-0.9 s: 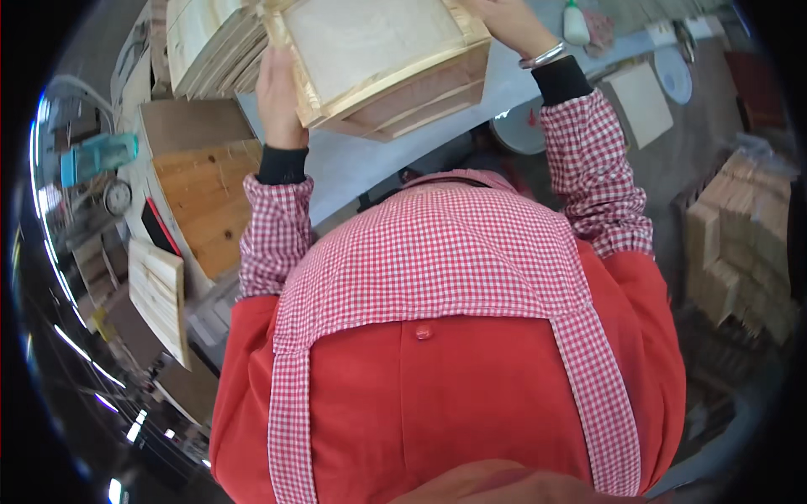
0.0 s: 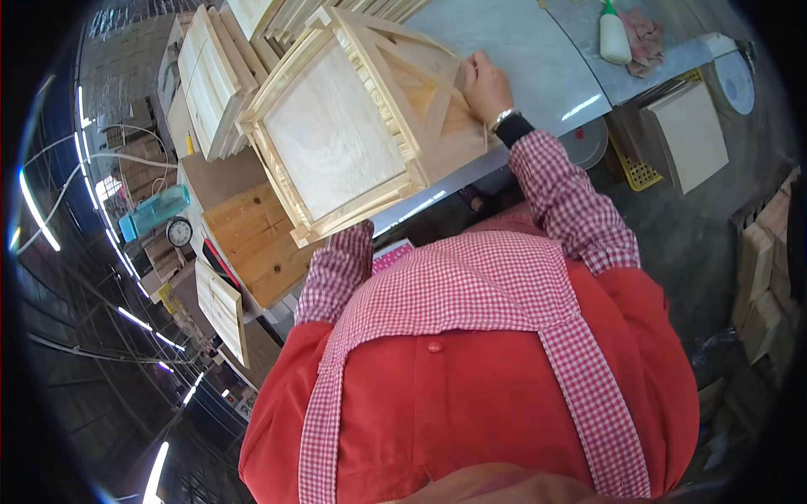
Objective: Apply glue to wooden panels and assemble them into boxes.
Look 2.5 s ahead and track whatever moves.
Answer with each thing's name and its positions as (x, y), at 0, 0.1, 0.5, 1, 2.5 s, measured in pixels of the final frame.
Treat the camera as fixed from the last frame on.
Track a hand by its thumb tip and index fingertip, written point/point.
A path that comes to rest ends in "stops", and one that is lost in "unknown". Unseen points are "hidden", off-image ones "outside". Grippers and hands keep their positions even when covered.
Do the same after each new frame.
wooden box with cross braces: (363, 122) (362, 122) (383, 130) (418, 124) (466, 96)
left hand: (338, 167)/(348, 151) (337, 156)/(349, 138) (295, 170)/(317, 150) (330, 122)/(334, 109) (386, 82)/(386, 65)
right hand: (463, 67)/(468, 70) (466, 68)/(471, 71) (453, 58)/(461, 62) (445, 41)/(440, 28) (521, 16)/(517, 18)

